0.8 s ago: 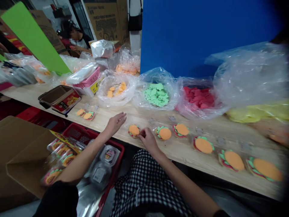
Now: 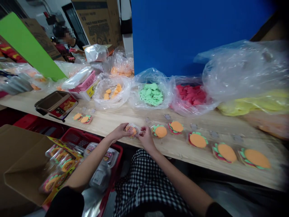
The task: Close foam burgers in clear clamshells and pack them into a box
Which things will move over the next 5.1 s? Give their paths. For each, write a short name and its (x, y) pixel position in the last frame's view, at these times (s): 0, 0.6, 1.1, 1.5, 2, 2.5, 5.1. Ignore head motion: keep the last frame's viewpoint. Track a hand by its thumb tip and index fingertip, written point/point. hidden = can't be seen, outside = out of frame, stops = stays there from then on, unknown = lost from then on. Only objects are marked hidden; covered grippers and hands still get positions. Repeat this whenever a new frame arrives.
foam burger in clear clamshell: (132, 130) (133, 137) (151, 159) (165, 193) (168, 190) (168, 186) (161, 143)
left hand: (133, 134)/(133, 126) (140, 144)/(135, 132) (161, 178)/(153, 150) (172, 208)/(168, 185) (173, 197)/(164, 178) (174, 201)/(170, 182) (158, 143)/(153, 140)
right hand: (136, 134)/(142, 129) (142, 134)/(144, 137) (161, 158)/(162, 160) (169, 194)/(173, 200) (179, 185)/(182, 191) (171, 185)/(176, 188) unknown

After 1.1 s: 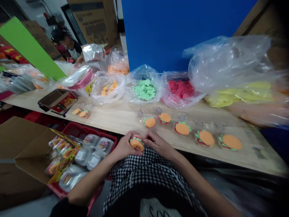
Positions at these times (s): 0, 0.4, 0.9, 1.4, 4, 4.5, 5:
foam burger in clear clamshell: (137, 143) (150, 173) (153, 170) (153, 167) (146, 130) (142, 123) (149, 121)
left hand: (143, 156)/(139, 136) (154, 182)/(153, 166) (154, 173)/(150, 160) (156, 176)/(154, 163) (141, 129)/(139, 127) (142, 123)/(143, 118) (146, 123)/(148, 119)
right hand: (143, 140)/(145, 143) (150, 170)/(154, 175) (160, 164)/(164, 170) (154, 164)/(158, 167) unknown

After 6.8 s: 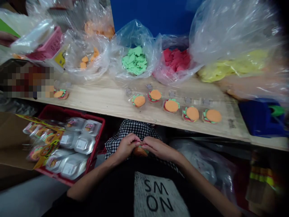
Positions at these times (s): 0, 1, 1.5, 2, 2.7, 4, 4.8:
foam burger in clear clamshell: (140, 150) (137, 148) (135, 125) (140, 106) (151, 89) (149, 141) (153, 144)
left hand: (139, 143)/(141, 145) (133, 139)/(132, 143) (134, 123)/(131, 114) (140, 103)/(136, 99) (143, 92)/(143, 90) (147, 138)/(146, 135) (155, 140)/(152, 140)
right hand: (142, 147)/(146, 149) (141, 142)/(144, 145) (145, 115)/(146, 124) (149, 101)/(148, 109) (162, 89)/(162, 97) (150, 136)/(153, 139) (155, 142)/(158, 146)

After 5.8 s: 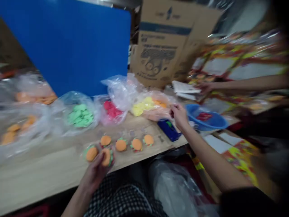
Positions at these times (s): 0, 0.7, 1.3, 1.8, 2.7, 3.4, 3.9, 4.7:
foam burger in clear clamshell: hidden (112, 153) (120, 143) (116, 140) (118, 138) (111, 142) (91, 151) outside

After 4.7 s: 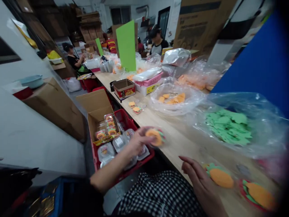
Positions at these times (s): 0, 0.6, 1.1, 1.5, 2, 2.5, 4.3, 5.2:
foam burger in clear clamshell: (154, 137) (100, 125) (101, 126) (100, 127) hidden hidden (103, 125) (103, 125)
foam burger in clear clamshell: (137, 110) (137, 110) (137, 110) (137, 110) (137, 110) (139, 111) (178, 140) (197, 166)
left hand: (153, 139)/(153, 129) (102, 127)/(98, 123) (101, 129)/(97, 127) (100, 129)/(96, 128) (140, 102)/(143, 99) (153, 103)/(151, 102) (186, 139)/(184, 139) (213, 179)/(207, 160)
right hand: (185, 166)/(180, 160) (178, 167)/(176, 162) (177, 167)/(175, 164) (178, 170)/(176, 166) (183, 170)/(177, 166) (196, 176)/(189, 172) (184, 143)/(186, 148) (222, 175)/(217, 181)

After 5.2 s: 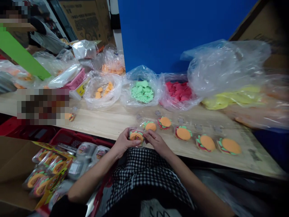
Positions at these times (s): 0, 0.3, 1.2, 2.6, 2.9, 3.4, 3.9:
foam burger in clear clamshell: (136, 137) (148, 157) (157, 178) (163, 182) (161, 182) (157, 180) (156, 183)
left hand: (141, 142)/(137, 130) (154, 167)/(147, 148) (155, 171)/(152, 172) (165, 173)/(163, 174) (159, 172)/(157, 174) (160, 173)/(160, 172) (161, 177)/(161, 178)
right hand: (144, 134)/(146, 140) (156, 155)/(158, 160) (166, 180)/(169, 185) (165, 177)/(167, 180) (163, 177)/(167, 180) (162, 174)/(166, 176) (162, 179)/(166, 182)

